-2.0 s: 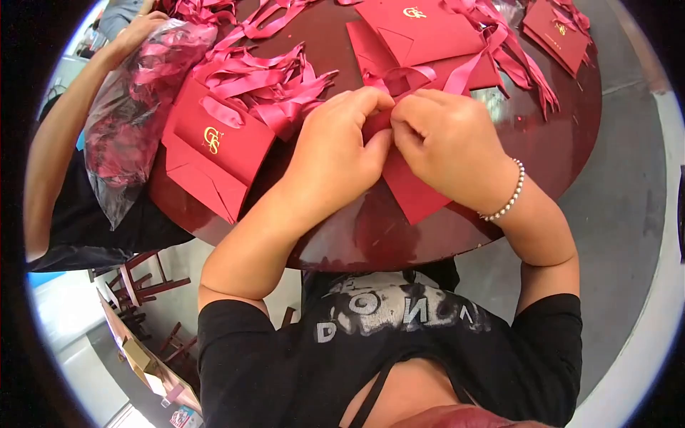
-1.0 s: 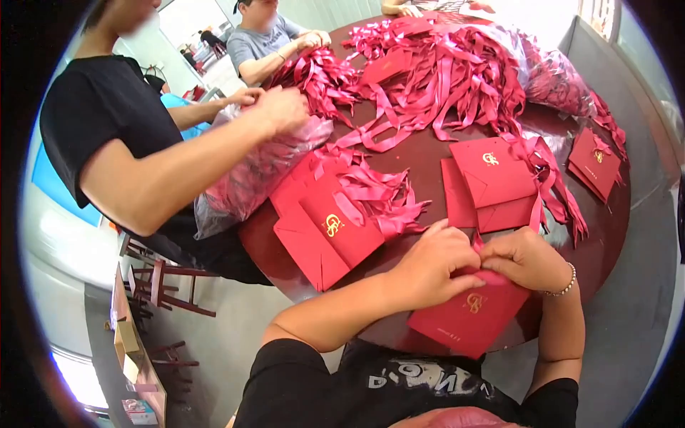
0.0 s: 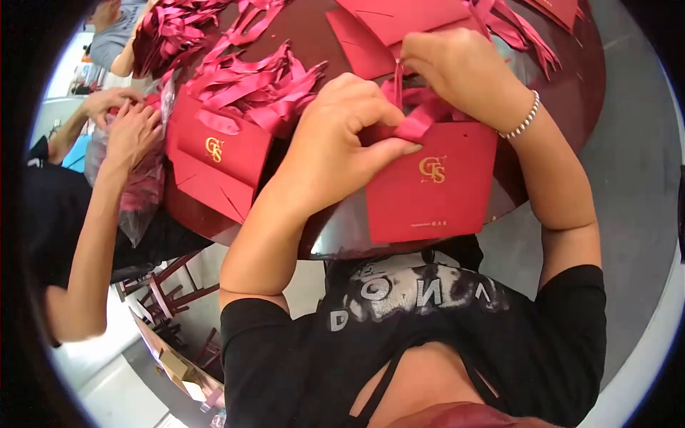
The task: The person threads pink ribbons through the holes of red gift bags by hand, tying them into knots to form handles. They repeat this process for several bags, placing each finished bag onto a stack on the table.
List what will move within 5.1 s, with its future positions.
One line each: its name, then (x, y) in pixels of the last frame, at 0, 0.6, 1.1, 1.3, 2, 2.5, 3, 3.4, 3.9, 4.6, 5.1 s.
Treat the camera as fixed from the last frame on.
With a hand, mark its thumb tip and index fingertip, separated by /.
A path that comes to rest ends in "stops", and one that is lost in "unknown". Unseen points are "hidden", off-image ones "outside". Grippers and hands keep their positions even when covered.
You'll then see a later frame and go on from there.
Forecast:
red gift bag with gold logo: (431, 182) (437, 176) (417, 150) (425, 151) (425, 161) (413, 134) (399, 145) (395, 149) (393, 151) (396, 189) (412, 216)
pink satin ribbon: (417, 118) (421, 99) (434, 70) (441, 77) (436, 155) (422, 124) (391, 120) (385, 124) (387, 127) (433, 160) (449, 208)
left hand: (401, 145)/(394, 127) (404, 133)/(391, 125) (373, 108)/(362, 101) (376, 119)/(369, 98) (406, 105)/(403, 91) (374, 94)/(374, 94) (365, 92)/(363, 89) (365, 89)/(364, 92) (366, 91)/(366, 91) (406, 142)/(396, 129) (422, 189)/(418, 170)
right hand: (407, 65)/(414, 58) (413, 44)/(413, 33) (466, 64)/(477, 53) (513, 55)/(520, 43) (477, 137)/(466, 124) (485, 47)/(467, 54) (398, 84)/(387, 74) (396, 84)/(386, 75) (389, 89)/(386, 71) (413, 115)/(417, 112) (452, 174)/(436, 170)

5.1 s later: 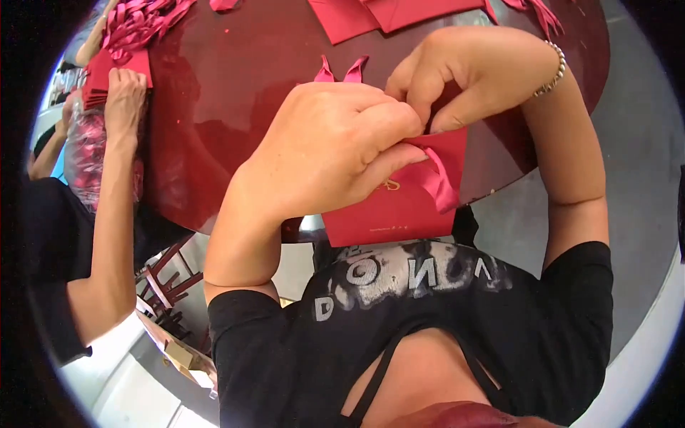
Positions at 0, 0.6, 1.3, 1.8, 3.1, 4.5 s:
red gift bag with gold logo: (394, 190) (375, 168) (380, 153) (377, 139) (373, 135) (371, 140)
pink satin ribbon: (439, 180) (391, 149) (376, 107) (348, 68) (339, 75) (343, 78)
left hand: (406, 158)/(399, 134) (375, 132)/(359, 115) (359, 126)/(358, 87) (315, 75)/(330, 46) (327, 66)/(322, 64) (333, 83)/(334, 64)
right hand: (442, 139)/(421, 134) (391, 64)/(389, 61) (404, 83)/(387, 83) (381, 75)/(390, 61) (370, 62)/(364, 53) (365, 77)/(368, 64)

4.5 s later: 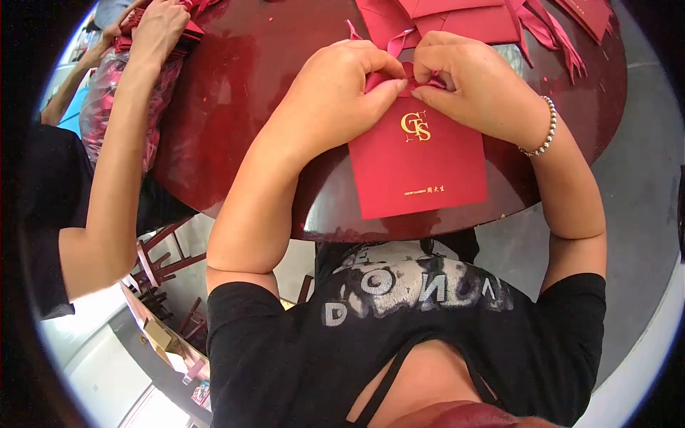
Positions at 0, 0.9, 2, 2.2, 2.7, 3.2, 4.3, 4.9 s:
red gift bag with gold logo: (417, 147) (428, 175) (449, 179) (437, 198) (433, 191) (453, 187) (447, 198) (460, 188)
pink satin ribbon: (401, 83) (442, 122) (437, 133) (443, 160) (442, 157) (476, 177) (457, 167) (462, 146)
left hand: (390, 86)/(393, 69) (410, 122)/(413, 113) (418, 149)/(412, 139) (420, 166)/(413, 155) (426, 168)/(435, 151) (430, 210)/(450, 190) (434, 224)/(452, 204) (449, 156)/(439, 157)
right hand: (422, 87)/(428, 75) (452, 108)/(441, 91) (463, 85)/(455, 74) (463, 77)/(464, 76) (460, 127)/(455, 119) (498, 180)/(484, 157) (424, 116)/(412, 111) (443, 73)/(444, 76)

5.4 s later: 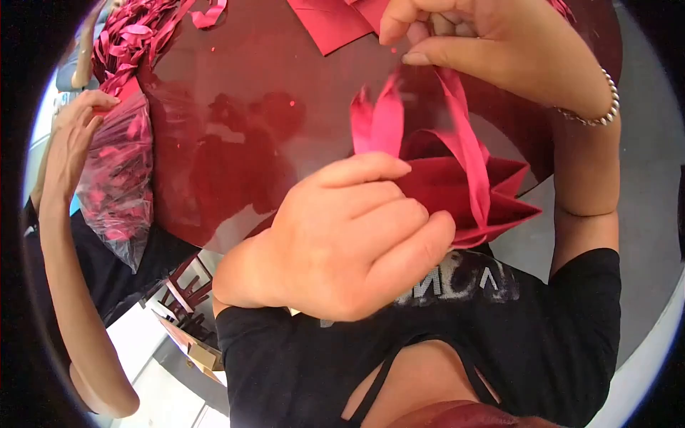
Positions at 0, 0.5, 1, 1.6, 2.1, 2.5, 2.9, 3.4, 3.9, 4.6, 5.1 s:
red gift bag with gold logo: (455, 203) (453, 184) (427, 178) (397, 80) outside outside hidden hidden hidden hidden hidden
pink satin ribbon: (471, 166) (467, 170) (436, 120) (338, 18) outside hidden hidden hidden hidden hidden hidden
red gift bag with gold logo: hidden hidden hidden hidden outside outside outside outside outside (358, 45) (391, 84)
left hand: (423, 251)/(434, 222) (409, 231)/(430, 188) (401, 172)/(399, 147) (325, 27)/(326, 13) (291, 0)/outside (290, 4)/outside (345, 34)/(351, 22) (351, 46)/(355, 32) outside (314, 45)/outside (342, 64)/(306, 8)
right hand: (420, 62)/(407, 49) (394, 97)/(351, 93) (371, 33)/(362, 30) outside outside unknown

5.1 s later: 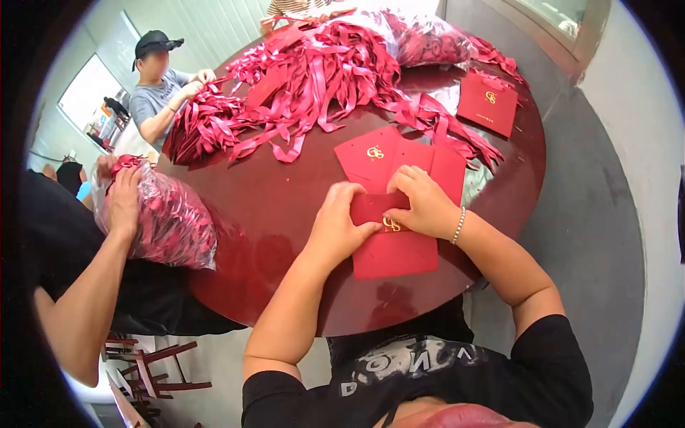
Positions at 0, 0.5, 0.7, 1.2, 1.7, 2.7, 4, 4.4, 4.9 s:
red gift bag with gold logo: (394, 235) (398, 245) (395, 243) (366, 244) (361, 243) (371, 242) (374, 237) stops
pink satin ribbon: hidden hidden hidden (462, 134) (380, 144) (390, 157) (382, 164) (367, 168) (368, 161)
left hand: (371, 224)/(359, 190) (371, 216)/(365, 205) (367, 215)/(360, 209) (344, 217)/(340, 209) (340, 217)/(335, 212) (343, 216)/(338, 206) (342, 216)/(345, 207) (340, 218)/(343, 208) (345, 223)/(346, 211)
right hand: (389, 216)/(393, 193) (389, 219)/(391, 203) (423, 160)/(426, 150) (479, 150)/(482, 146) (369, 162)/(366, 159) (366, 208)/(370, 201) (352, 211)/(355, 208) (348, 212)/(350, 209) (356, 218)/(355, 211)

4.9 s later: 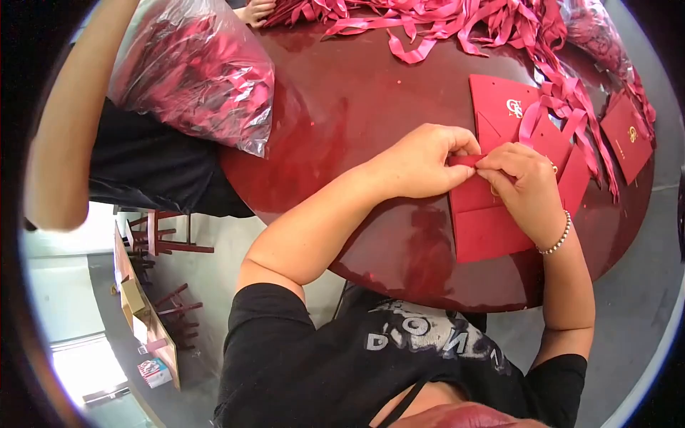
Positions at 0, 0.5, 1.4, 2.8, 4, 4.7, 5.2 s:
red gift bag with gold logo: (495, 209) (493, 228) (483, 250) (483, 233) (454, 216) (466, 215) (467, 221)
pink satin ribbon: (529, 123) (518, 163) (501, 194) (491, 154) (501, 250) (487, 203) (476, 198)
left hand: (467, 174)/(471, 158) (481, 190)/(481, 178) (478, 216)/(482, 200) (479, 188)/(472, 180) (460, 168)/(460, 162) (469, 165)/(463, 163) (474, 171)/(468, 165)
right hand: (482, 175)/(484, 166) (500, 174)/(502, 176) (507, 154)/(516, 156) (502, 181)/(496, 161) (520, 262)/(532, 241) (495, 171)/(497, 167) (500, 179)/(501, 180)

